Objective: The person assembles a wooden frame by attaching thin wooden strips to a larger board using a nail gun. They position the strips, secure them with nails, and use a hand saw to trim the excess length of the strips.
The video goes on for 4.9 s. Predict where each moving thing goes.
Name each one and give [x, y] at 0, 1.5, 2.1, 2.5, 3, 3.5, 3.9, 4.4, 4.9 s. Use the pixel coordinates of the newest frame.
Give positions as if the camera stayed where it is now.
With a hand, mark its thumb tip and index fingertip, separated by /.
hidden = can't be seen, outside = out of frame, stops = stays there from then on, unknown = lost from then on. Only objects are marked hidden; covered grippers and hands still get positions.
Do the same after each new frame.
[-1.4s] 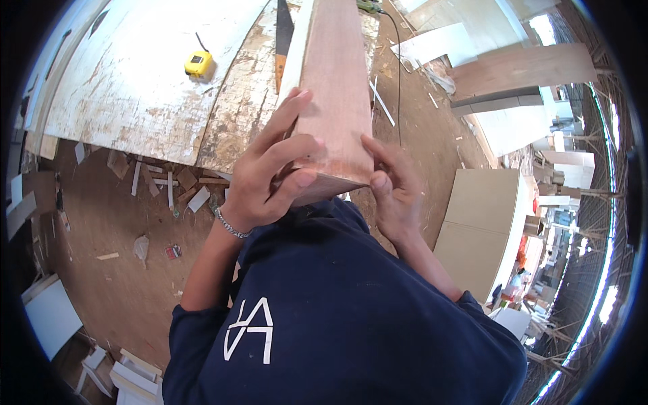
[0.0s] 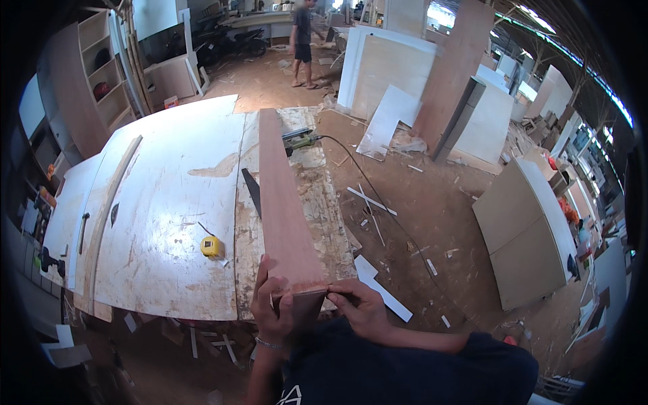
L-shaped plywood frame: [286, 218] [282, 232] [286, 245] [286, 243] [286, 233] [285, 240] stops
left hand: [287, 294]/[279, 280] [282, 298]/[272, 294] [281, 296]/[271, 292] [297, 295]/[272, 266] [300, 298]/[279, 261] [303, 294]/[274, 264] [290, 298]/[270, 271] [284, 297]/[278, 269] [277, 295]/[267, 265]
right hand: [331, 298]/[329, 290] [334, 295]/[331, 281] stops

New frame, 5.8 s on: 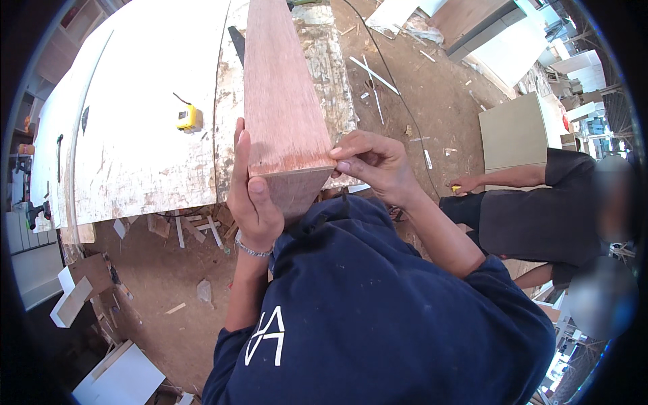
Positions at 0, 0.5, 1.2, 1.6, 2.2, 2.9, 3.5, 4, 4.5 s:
L-shaped plywood frame: [281, 91] [282, 94] [277, 93] [276, 94] [277, 91] [268, 92] [271, 94] [275, 78] [262, 71]
left hand: [255, 180]/[244, 128] [253, 179]/[244, 129] [273, 179]/[252, 172] [265, 179]/[251, 175] [276, 174]/[271, 163] [275, 173]/[268, 152] [268, 171]/[268, 157] [297, 173]/[246, 160] [252, 230]/[223, 223]
right hand: [339, 168]/[332, 156] [339, 170]/[335, 159] [339, 171]/[337, 155] [339, 170]/[336, 157] [325, 180]/[312, 164] [309, 169]/[304, 160] [303, 170]/[301, 161] [305, 182]/[300, 170] [368, 142]/[342, 130]

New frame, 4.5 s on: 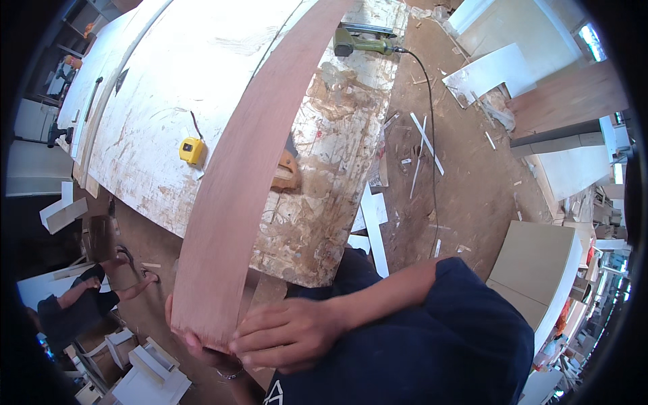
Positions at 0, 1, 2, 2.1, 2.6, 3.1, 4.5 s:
L-shaped plywood frame: [241, 177] [218, 233] [177, 298] [176, 296] [176, 297] [176, 297] [184, 307]
green nail gun: [359, 42] [373, 70] [293, 276] [301, 289] [303, 303] [294, 293] [330, 278]
left hand: [182, 336]/[176, 299] [197, 331]/[166, 302] [220, 323]/[159, 296] [220, 325]/[160, 295] [219, 329]/[161, 293] [221, 328]/[159, 294] [215, 332]/[174, 319]
right hand: [270, 350]/[245, 339] [381, 82]/[389, 74] [284, 344]/[304, 257] [280, 341]/[301, 257] [279, 344]/[296, 264] [284, 343]/[295, 271] [342, 329]/[337, 285]

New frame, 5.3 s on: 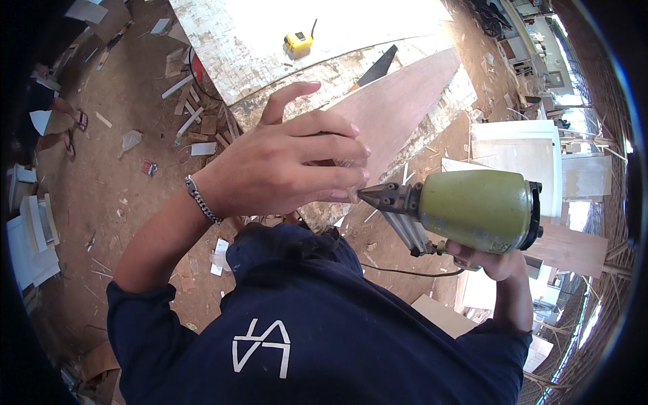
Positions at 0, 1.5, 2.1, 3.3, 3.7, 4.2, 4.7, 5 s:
L-shaped plywood frame: [383, 119] [380, 126] [380, 126] [380, 126] [380, 126] [365, 119] stops
green nail gun: [458, 213] [467, 197] [514, 191] [490, 202] [489, 181] [469, 207] [437, 215] [428, 217]
left hand: [336, 196]/[359, 183] [237, 100]/[249, 58] [344, 272]/[329, 190] [408, 311]/[425, 225] [386, 227]/[397, 186] [305, 201]/[338, 173] [305, 188]/[340, 172] [318, 187]/[344, 169]
right hand: [448, 246]/[448, 232] [458, 236]/[459, 214] [521, 214]/[487, 185] [507, 212]/[485, 188] [507, 199]/[491, 163] [470, 217]/[457, 189] [425, 228]/[419, 203] [413, 239]/[414, 222]

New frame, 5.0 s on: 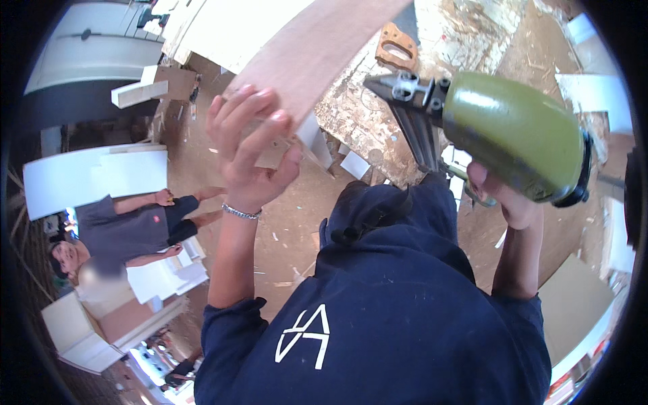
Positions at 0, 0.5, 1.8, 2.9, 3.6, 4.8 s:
L-shaped plywood frame: [309, 56] [334, 51] [330, 51] [309, 55] [315, 57] [321, 58]
green nail gun: [486, 132] [501, 113] [436, 54] [375, 17] [392, 27] [426, 46]
left hand: [293, 140]/[285, 113] [309, 132]/[305, 118] [264, 150]/[264, 82] [236, 129]/[201, 60] [233, 131]/[204, 54] [240, 131]/[212, 59]
right hand: [470, 170]/[471, 144] [495, 172]/[491, 127] [440, 143]/[463, 111] [380, 84]/[416, 56] [401, 106]/[431, 74] [433, 129]/[441, 76]

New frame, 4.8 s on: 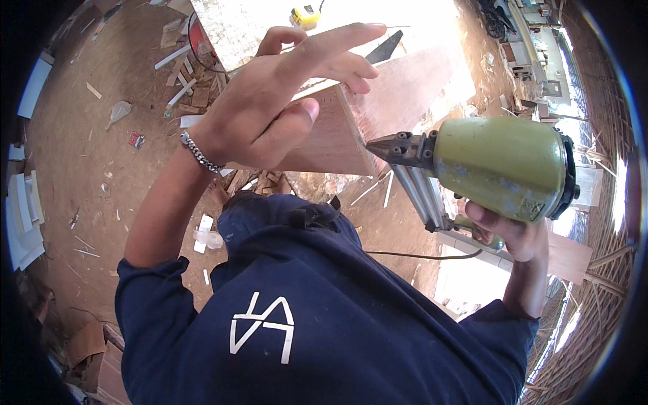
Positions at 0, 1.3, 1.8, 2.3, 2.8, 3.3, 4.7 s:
L-shaped plywood frame: [390, 103] [382, 93] [397, 101] [399, 117] [373, 109] [365, 127] [366, 122]
green nail gun: [476, 172] [451, 202] [459, 210] [472, 215] [457, 227] [452, 236] [387, 174]
left hand: [295, 113]/[365, 29] [401, 52]/[386, 76] [419, 73]/[395, 91] [443, 95]/[398, 77] [388, 123]/[387, 60] [368, 150]/[376, 95] [400, 128]/[382, 90]
right hand: [462, 211]/[465, 183] [441, 225]/[450, 198] [450, 219]/[451, 215] [467, 217]/[462, 215] [457, 227]/[454, 218] [449, 233]/[445, 232] [390, 176]/[380, 167]

